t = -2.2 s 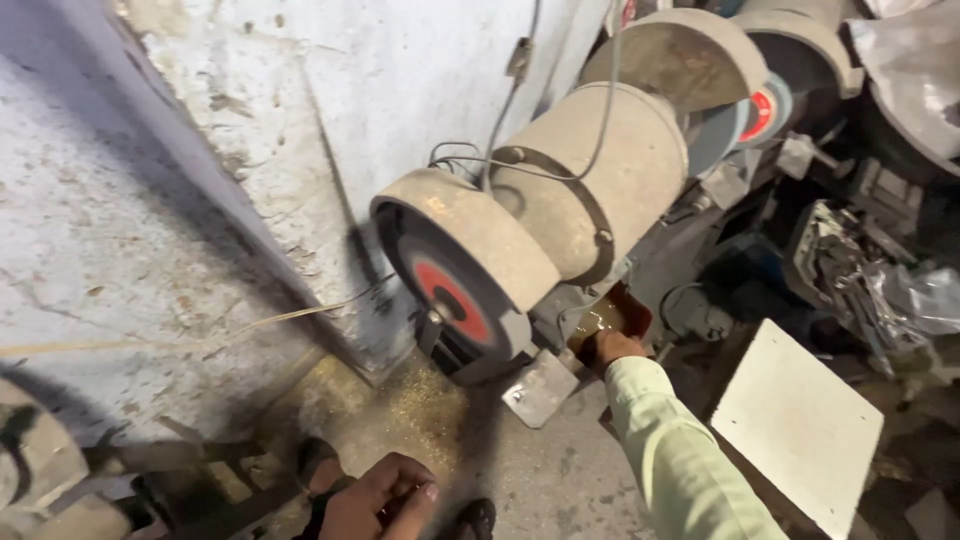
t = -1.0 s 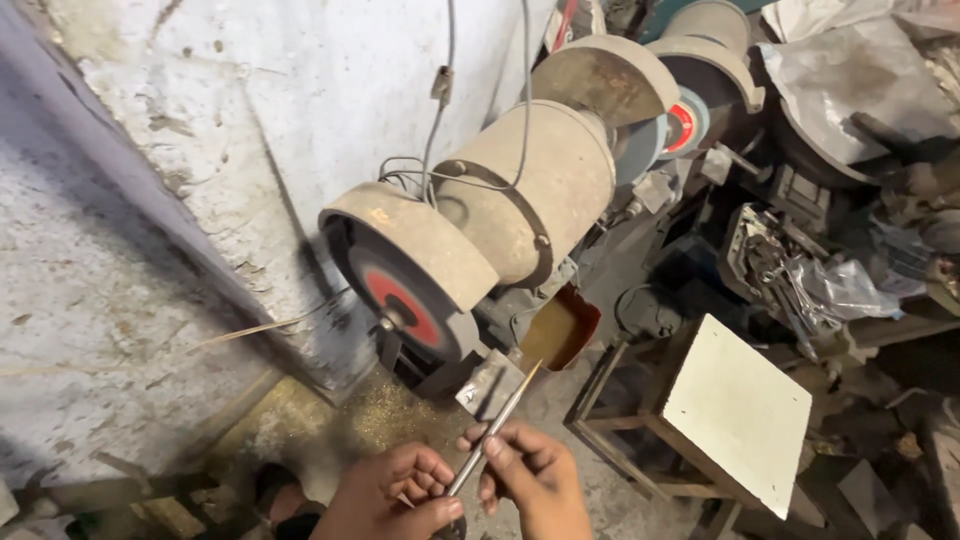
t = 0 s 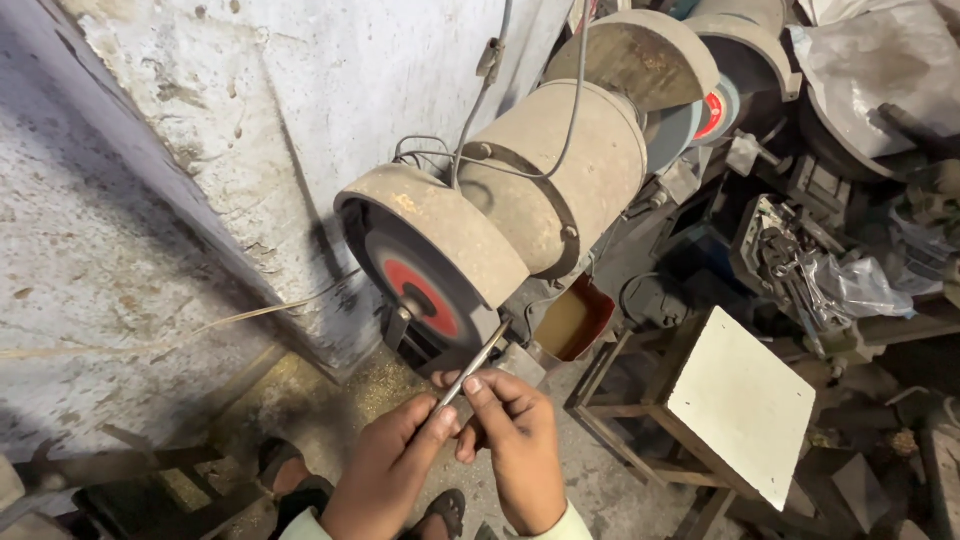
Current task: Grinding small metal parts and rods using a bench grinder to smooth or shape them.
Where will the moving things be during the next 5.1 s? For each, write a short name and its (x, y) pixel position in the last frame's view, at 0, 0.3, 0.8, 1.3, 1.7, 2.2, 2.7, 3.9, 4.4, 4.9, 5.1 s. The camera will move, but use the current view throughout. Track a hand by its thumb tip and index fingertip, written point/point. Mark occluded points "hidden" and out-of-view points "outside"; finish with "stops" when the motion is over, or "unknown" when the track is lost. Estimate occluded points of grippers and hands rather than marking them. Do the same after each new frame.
thin steel rod: (466, 374) (466, 373) (471, 368) (467, 367) (464, 374) (460, 380) (462, 376) (463, 374) (461, 408) (467, 373) (469, 369)
left hand: (447, 415)/(454, 439) (450, 402)/(452, 434) (455, 399)/(457, 416) (451, 400)/(455, 390) (447, 414)/(453, 403) (447, 418)/(453, 412) (448, 416)/(455, 409) (450, 416)/(454, 416) (460, 434)/(455, 433) (453, 410)/(462, 400) (457, 401)/(468, 399)
right hand: (471, 382)/(445, 384) (470, 379)/(444, 382) (471, 379)/(446, 381) (468, 385)/(446, 383) (461, 389)/(441, 391) (459, 396)/(439, 399) (460, 393)/(441, 398) (461, 392)/(441, 395) (469, 407)/(455, 414) (469, 387)/(450, 388) (467, 383)/(448, 384)

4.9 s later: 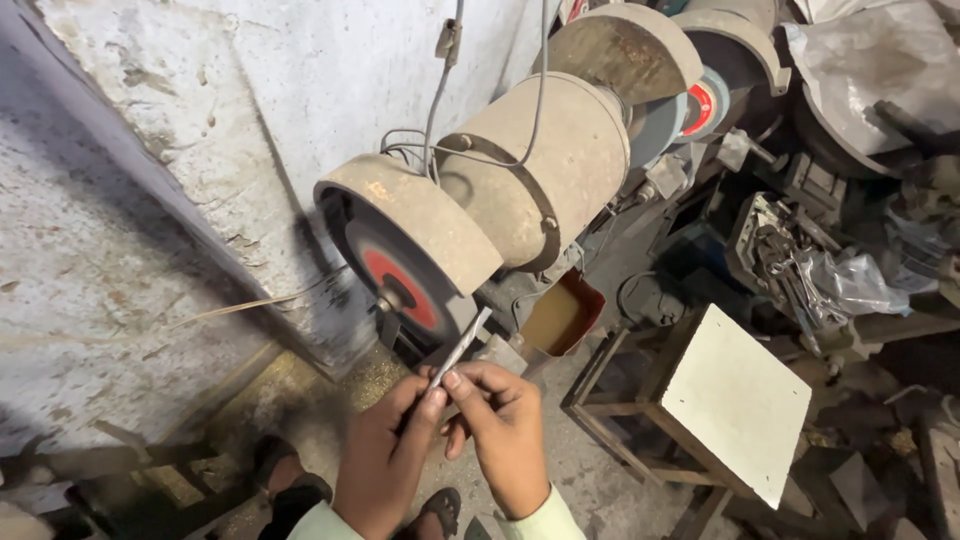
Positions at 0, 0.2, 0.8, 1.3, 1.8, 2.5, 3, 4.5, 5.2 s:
left hand: (436, 398)/(447, 389) (440, 389)/(453, 388) (434, 399)/(442, 390) (434, 405)/(446, 405) (434, 412)/(447, 411) (436, 399)/(446, 391) (437, 395)/(444, 391) (428, 401)/(442, 392) (430, 393)/(437, 377)
right hand: (453, 375)/(434, 377) (451, 372)/(433, 373) (447, 379)/(432, 384) (445, 382)/(429, 389) (444, 384)/(432, 398) (447, 375)/(434, 388) (450, 372)/(432, 379) stops

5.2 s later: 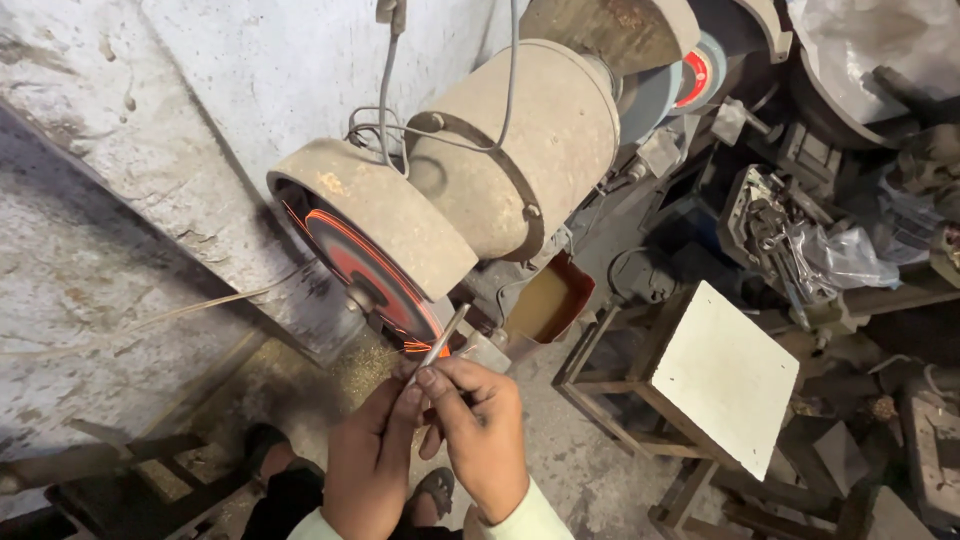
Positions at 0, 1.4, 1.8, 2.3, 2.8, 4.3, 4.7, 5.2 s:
thin steel rod: (432, 355) (432, 355) (428, 357) (426, 366) (427, 374) (434, 354) stops
left hand: (411, 390)/(419, 372) (413, 392)/(419, 376) (409, 399)/(419, 388) (409, 408)/(426, 425) (412, 416)/(421, 428) (414, 394)/(424, 389) (414, 391)/(424, 374) (416, 388)/(421, 371)
right hand: (425, 375)/(406, 378) (425, 374)/(406, 376) (423, 376)/(406, 384) (420, 386)/(406, 392) (425, 387)/(417, 396) (429, 372)/(412, 379) (428, 371)/(414, 383) (426, 368)/(410, 375)

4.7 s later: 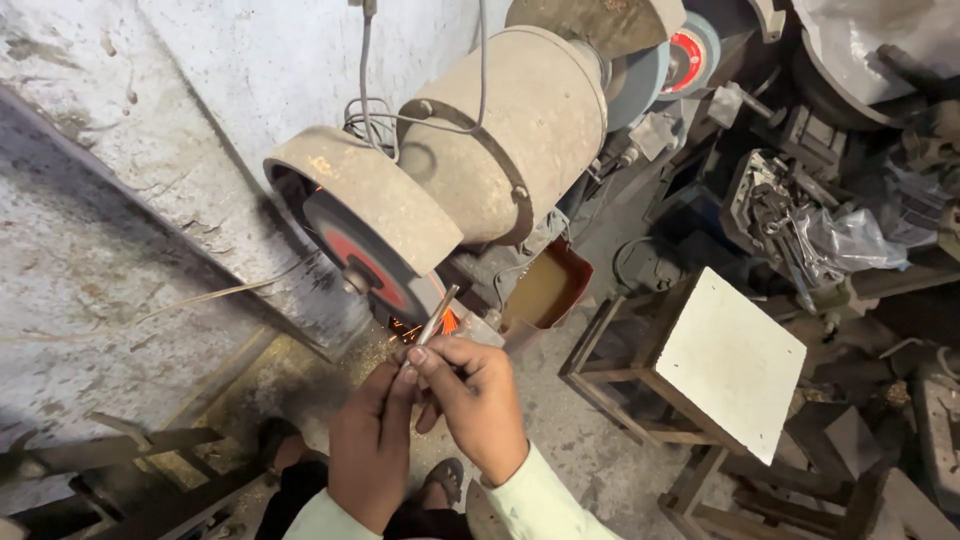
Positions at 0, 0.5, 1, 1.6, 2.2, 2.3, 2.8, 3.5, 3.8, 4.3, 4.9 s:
thin steel rod: (426, 334) (426, 335) (423, 336) (428, 336) (420, 339) (419, 341) (410, 375) (425, 339) (424, 334) (424, 335) (414, 344)
left hand: (406, 375)/(417, 359) (408, 372)/(414, 356) (405, 378)/(413, 376) (408, 373)/(408, 351) (402, 385)/(413, 381) (402, 386)/(411, 397) (413, 405)/(416, 411) (408, 374)/(420, 395) (405, 369)/(417, 386) (402, 371)/(415, 360) (397, 384)/(402, 359)
right hand: (419, 355)/(406, 367) (417, 352)/(402, 360) (416, 355)/(402, 366) (418, 351)/(404, 363) (413, 360)/(407, 377) (411, 363)/(405, 378) (411, 372)/(407, 389) (421, 355)/(395, 359) (422, 351)/(393, 354) (418, 355)/(391, 358) (414, 361)/(389, 371)

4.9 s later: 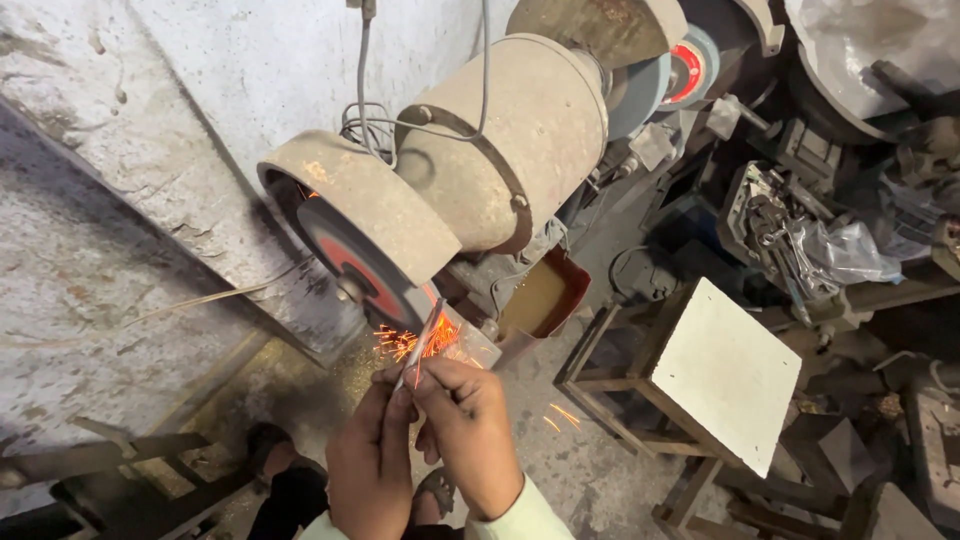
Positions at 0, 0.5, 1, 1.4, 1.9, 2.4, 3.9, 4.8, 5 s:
thin steel rod: (415, 354) (411, 357) (420, 354) (424, 353) (419, 356) (410, 357) hidden (484, 431) (462, 419)
left hand: (398, 395)/(402, 370) (396, 400)/(399, 377) (401, 396)/(400, 367) (402, 390)/(403, 363) (402, 397)/(406, 374) (398, 407)/(409, 412) (406, 493)/(398, 485) (452, 497)/(428, 482) (436, 489)/(411, 472)
right hand: (416, 373)/(389, 381) (413, 374)/(385, 385) (415, 371)/(390, 378) (420, 368)/(394, 378) (413, 375)/(392, 384) (407, 385)/(387, 393) (569, 304)/(569, 301) (475, 459)/(453, 443) (460, 442)/(438, 423)

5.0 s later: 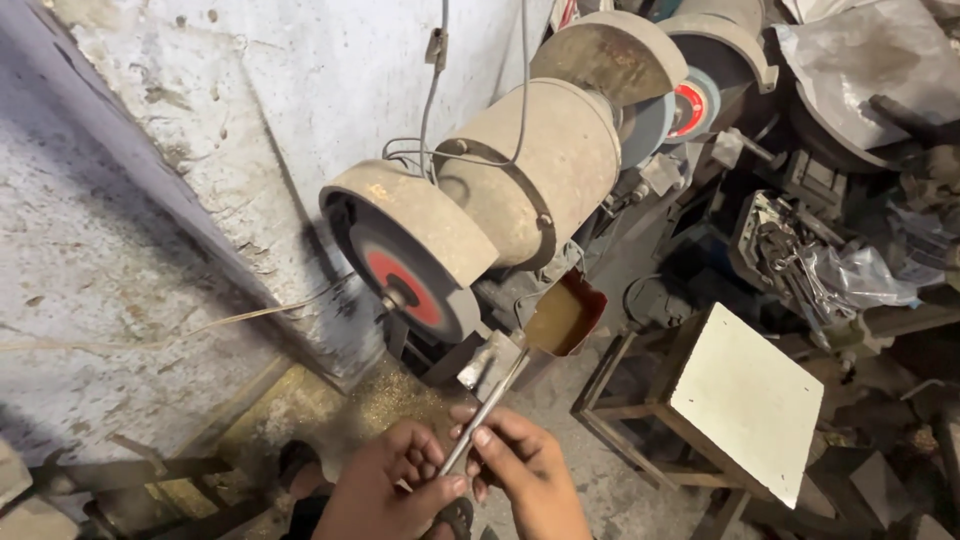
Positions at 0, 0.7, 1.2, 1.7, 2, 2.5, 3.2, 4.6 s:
thin steel rod: (482, 415) (443, 369) (436, 359) (438, 354) (439, 357) (436, 358) (445, 350) (443, 346)
left hand: (458, 482)/(434, 467) (420, 415)/(432, 413) (416, 392)/(419, 419) (415, 386)/(424, 395) (418, 393)/(431, 388) (417, 398)/(433, 411) (426, 391)/(440, 397) (421, 390)/(438, 385)
right hand: (481, 435)/(458, 420) (426, 384)/(421, 394) (431, 368)/(413, 378) (428, 370)/(414, 380) (429, 371)/(414, 380) (427, 374)/(412, 382) (436, 366)/(428, 383) (432, 362)/(418, 380)

